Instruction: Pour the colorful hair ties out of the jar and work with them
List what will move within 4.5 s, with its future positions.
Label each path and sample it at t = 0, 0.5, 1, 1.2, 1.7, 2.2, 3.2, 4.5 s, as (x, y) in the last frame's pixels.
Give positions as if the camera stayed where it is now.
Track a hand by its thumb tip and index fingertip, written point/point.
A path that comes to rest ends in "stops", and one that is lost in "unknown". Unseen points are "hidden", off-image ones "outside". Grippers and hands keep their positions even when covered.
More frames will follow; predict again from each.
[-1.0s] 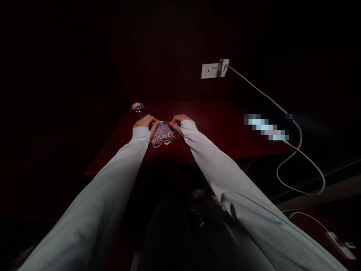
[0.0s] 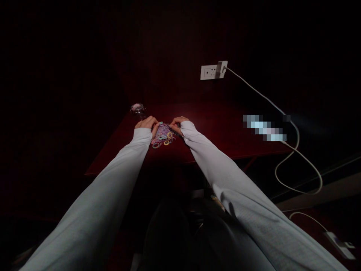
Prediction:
small pink hair tie: (164, 123) (165, 124) (183, 115) (184, 121) stops
left hand: (157, 124)/(157, 126) (160, 126)/(160, 127) (158, 123)/(158, 126) (157, 122)/(157, 127) (155, 121)/(157, 126) (155, 121)/(157, 127) (145, 117)/(148, 124) (156, 123)/(153, 128)
right hand: (168, 126)/(170, 127) (166, 126)/(167, 127) (184, 114)/(183, 117) (187, 115)/(187, 118) (188, 113)/(187, 118) (171, 127)/(170, 126) (155, 132)/(154, 131) (161, 131)/(158, 130)

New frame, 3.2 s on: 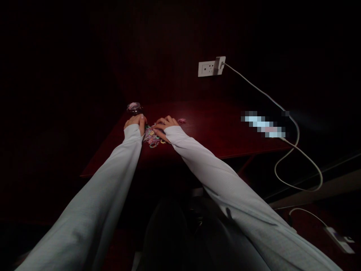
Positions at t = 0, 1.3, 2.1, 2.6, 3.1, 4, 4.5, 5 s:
left hand: (142, 116)/(145, 123) (153, 122)/(150, 126) (154, 121)/(151, 126) (152, 121)/(150, 124) (157, 129)/(151, 130) (153, 120)/(149, 126) (155, 122)/(151, 127) (151, 119)/(151, 123)
right hand: (152, 131)/(151, 130) (159, 130)/(156, 129) stops

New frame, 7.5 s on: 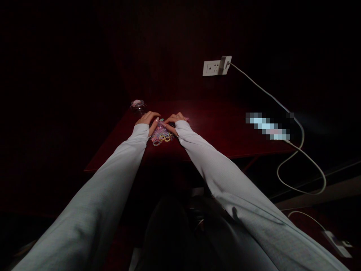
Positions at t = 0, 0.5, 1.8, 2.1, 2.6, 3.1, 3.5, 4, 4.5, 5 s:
left hand: (157, 119)/(160, 116) (161, 120)/(162, 123) (160, 120)/(159, 124) (159, 119)/(158, 124) (159, 119)/(157, 124) (159, 119)/(158, 124) (160, 120)/(158, 125) (158, 119)/(157, 124) (158, 121)/(158, 124) (156, 120)/(160, 119)

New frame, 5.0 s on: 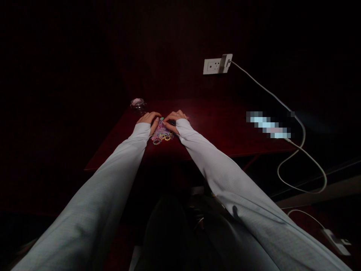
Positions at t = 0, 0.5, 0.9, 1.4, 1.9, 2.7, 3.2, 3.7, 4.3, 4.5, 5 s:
left hand: (156, 119)/(160, 118) (158, 121)/(158, 121) (158, 121)/(159, 121) (158, 121)/(159, 121) (158, 123)/(159, 122) (159, 124)/(159, 123) (158, 125)/(158, 125) (158, 125)/(157, 125) (156, 123)/(155, 123) stops
right hand: (161, 122)/(161, 123) (162, 123)/(163, 123) (164, 123)/(163, 122) (163, 124)/(162, 123) (165, 124)/(163, 123) (166, 123)/(164, 123) (166, 125)/(165, 125) stops

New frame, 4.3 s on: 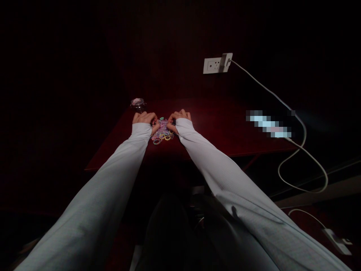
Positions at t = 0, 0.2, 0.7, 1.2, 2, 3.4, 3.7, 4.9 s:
right hand: (167, 123)/(168, 124) (169, 122)/(170, 123) (167, 123)/(167, 124) (166, 122)/(165, 123) (164, 123)/(164, 124) (162, 119)/(164, 123) stops

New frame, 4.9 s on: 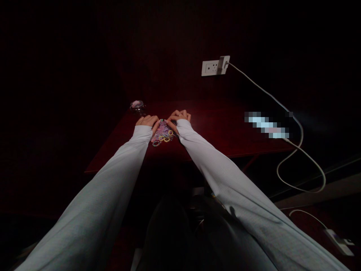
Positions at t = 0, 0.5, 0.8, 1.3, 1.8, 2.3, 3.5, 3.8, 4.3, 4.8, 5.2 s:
small pink hair tie: (163, 120) (163, 120) (163, 120) (163, 121) (163, 122) (163, 122) (187, 119) (186, 119) hidden hidden hidden
right hand: (163, 119)/(165, 123) (163, 119)/(165, 122) (164, 120)/(165, 123) (163, 120)/(166, 124) (163, 121)/(164, 123) (162, 123)/(164, 124) (190, 116)/(190, 119) (189, 113)/(190, 118) (182, 112)/(182, 116) (164, 124)/(164, 123) (162, 129)/(162, 127)

